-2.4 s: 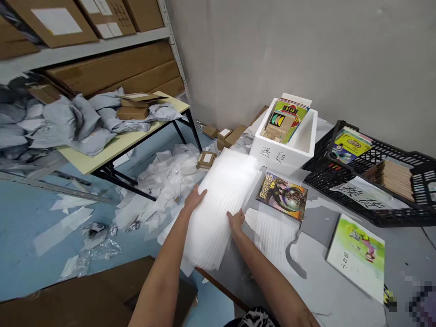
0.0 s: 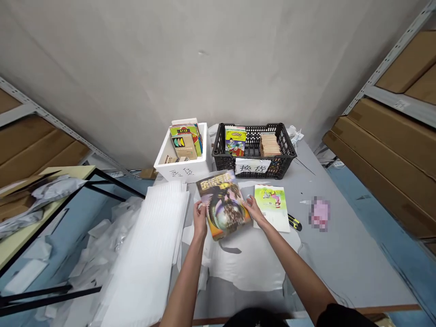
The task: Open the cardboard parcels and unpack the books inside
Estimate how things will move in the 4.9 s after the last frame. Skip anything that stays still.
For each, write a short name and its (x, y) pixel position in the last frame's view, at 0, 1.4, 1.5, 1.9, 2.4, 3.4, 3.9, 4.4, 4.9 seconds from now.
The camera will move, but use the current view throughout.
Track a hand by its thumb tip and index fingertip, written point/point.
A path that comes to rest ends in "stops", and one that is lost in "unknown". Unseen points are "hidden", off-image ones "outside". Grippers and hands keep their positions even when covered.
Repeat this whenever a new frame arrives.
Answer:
dark fantasy-cover book: (224, 205) (267, 229) (267, 229) (267, 229) (267, 229) (267, 229) (266, 225) (269, 222) (272, 212)
white foam wrapping sheet: (225, 234) (202, 220) (193, 218) (155, 232) (164, 239) (150, 243) stops
gray plastic strip: (229, 249) (229, 249) (229, 249) (215, 245) (200, 242) outside hidden hidden hidden
left hand: (205, 204)/(203, 202) (192, 203)/(195, 202) (178, 207)/(183, 203) (128, 239)/(136, 241) (143, 244)/(137, 242) (41, 307)/(50, 297) unknown
right hand: (242, 202)/(246, 196) (215, 205)/(215, 210) (207, 207)/(207, 212) (157, 234)/(160, 241) (185, 228)/(189, 231) (189, 232)/(191, 228) (276, 232)/(283, 227) (281, 230)/(283, 233) (288, 225)/(281, 226)

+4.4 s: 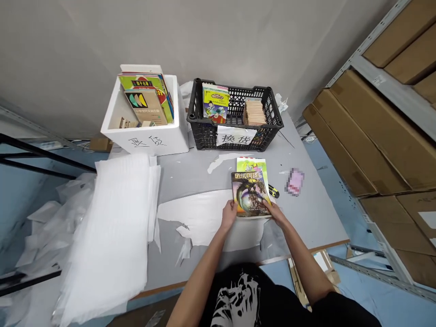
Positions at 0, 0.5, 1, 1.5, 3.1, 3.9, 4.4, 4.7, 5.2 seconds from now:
dark fantasy-cover book: (250, 193) (256, 185) (251, 180) (249, 195) (249, 186) (241, 178) (246, 197) stops
left hand: (237, 203)/(237, 201) (250, 198)/(247, 183) (223, 197)/(226, 190) (227, 190)/(231, 191) (225, 183)/(232, 186) (225, 179)/(233, 186) unknown
right hand: (261, 200)/(262, 202) (269, 196)/(263, 197) unknown

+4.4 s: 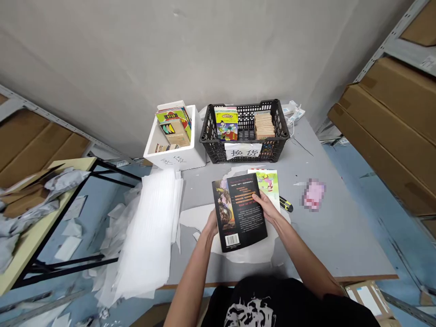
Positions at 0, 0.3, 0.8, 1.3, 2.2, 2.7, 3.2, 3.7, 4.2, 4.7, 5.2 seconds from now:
dark fantasy-cover book: (240, 212) (240, 210) (239, 210) (236, 205) (220, 198) stops
white and green picture book: (267, 187) (267, 187) (267, 187) (267, 187) (261, 190) (263, 189) (271, 187) (268, 183) (253, 193) (257, 182) (248, 191)
right hand: (252, 195)/(250, 192) (252, 195)/(253, 193) (257, 198)/(255, 190) (250, 189)/(248, 187) (262, 191)/(270, 181) (273, 181)/(274, 184) (290, 184)/(286, 183) (286, 182)/(278, 183) (277, 189)/(272, 187) (271, 196)/(272, 188) (263, 193)/(260, 187)

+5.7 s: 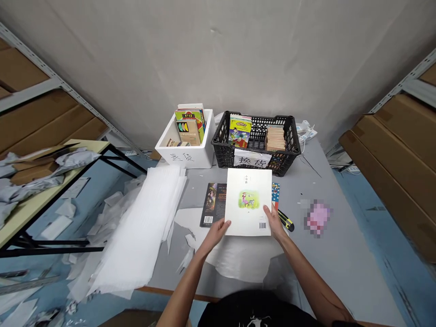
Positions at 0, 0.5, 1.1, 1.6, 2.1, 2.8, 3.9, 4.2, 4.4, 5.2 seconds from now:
dark fantasy-cover book: (215, 204) (215, 204) (215, 204) (217, 203) (231, 205) (229, 202) (233, 195) (227, 200) stops
white and green picture book: (249, 202) (225, 209) (177, 220) (179, 227) stops
American flag cover book: (275, 194) (275, 194) (275, 194) (275, 194) (275, 194) (275, 194) (262, 178) (265, 181) (267, 178) (235, 175)
left hand: (230, 218)/(231, 223) (212, 196)/(213, 194) (201, 209)/(198, 200) (197, 214)/(198, 207) (215, 203)/(214, 203) (215, 190)/(216, 188) (233, 193)/(236, 188) (260, 198)/(257, 195) (259, 193)/(257, 196) (227, 194)/(230, 196)
right hand: (264, 205)/(263, 196) (233, 212)/(238, 197) (205, 203)/(190, 205) (216, 210)/(215, 213) (242, 225)/(245, 217) (243, 228)/(246, 217) (261, 206)/(264, 199) (266, 203)/(270, 197) (270, 196)/(274, 194) (254, 181)/(253, 187)

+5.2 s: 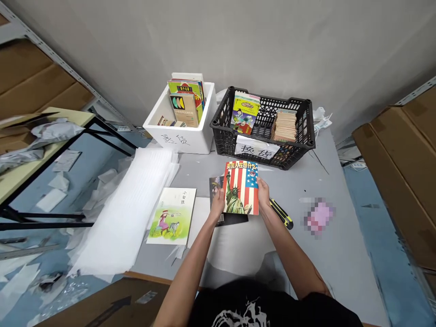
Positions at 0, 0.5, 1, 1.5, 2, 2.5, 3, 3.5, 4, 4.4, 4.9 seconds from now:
American flag cover book: (241, 188) (247, 186) (244, 193) (248, 189) (240, 189) (249, 188) (253, 186) (241, 198) (228, 202) (230, 202) (234, 205)
left hand: (224, 187)/(227, 189) (234, 183)/(236, 190) (226, 169)/(228, 176) (231, 186)/(234, 183) (246, 206)/(248, 194) (236, 197)/(236, 204) (232, 200)/(235, 207) (228, 204)/(228, 201) (219, 210)/(215, 208) (219, 208)/(210, 204) (219, 204)/(214, 205)
right hand: (257, 176)/(254, 182) (263, 179)/(262, 183) (261, 185)/(258, 186) (271, 170)/(267, 174) (247, 188)/(246, 187) (260, 187)/(260, 184) (263, 185)/(263, 182) (252, 193)/(251, 189) (239, 203)/(240, 194) stops

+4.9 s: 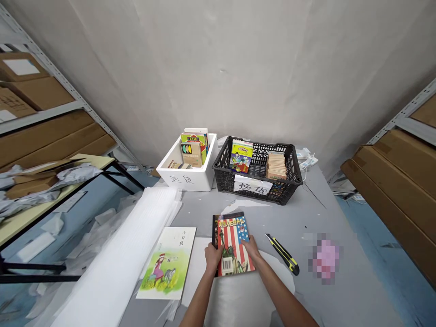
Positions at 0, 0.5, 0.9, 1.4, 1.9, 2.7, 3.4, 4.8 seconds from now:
dark fantasy-cover book: (228, 238) (244, 254) (246, 252) (243, 253) (243, 253) (243, 253) (242, 262) (267, 137)
American flag cover book: (236, 244) (250, 263) (252, 260) (252, 260) (252, 260) (251, 261) (252, 265) (252, 216)
black plastic crate: (257, 171) (257, 171) (257, 171) (258, 167) (260, 168) (261, 182) stops
left hand: (221, 244)/(216, 245) (235, 259)/(229, 258) (237, 262)/(226, 254) (234, 178)/(238, 170) (237, 177)/(239, 178) (226, 240)/(226, 234) unknown
right hand: (242, 238)/(243, 236) (257, 259)/(259, 254) (261, 262)/(262, 254) (259, 184)/(257, 176) (267, 182)/(263, 181) (258, 249)/(258, 235) (260, 262)/(270, 254) (279, 133)/(281, 131)

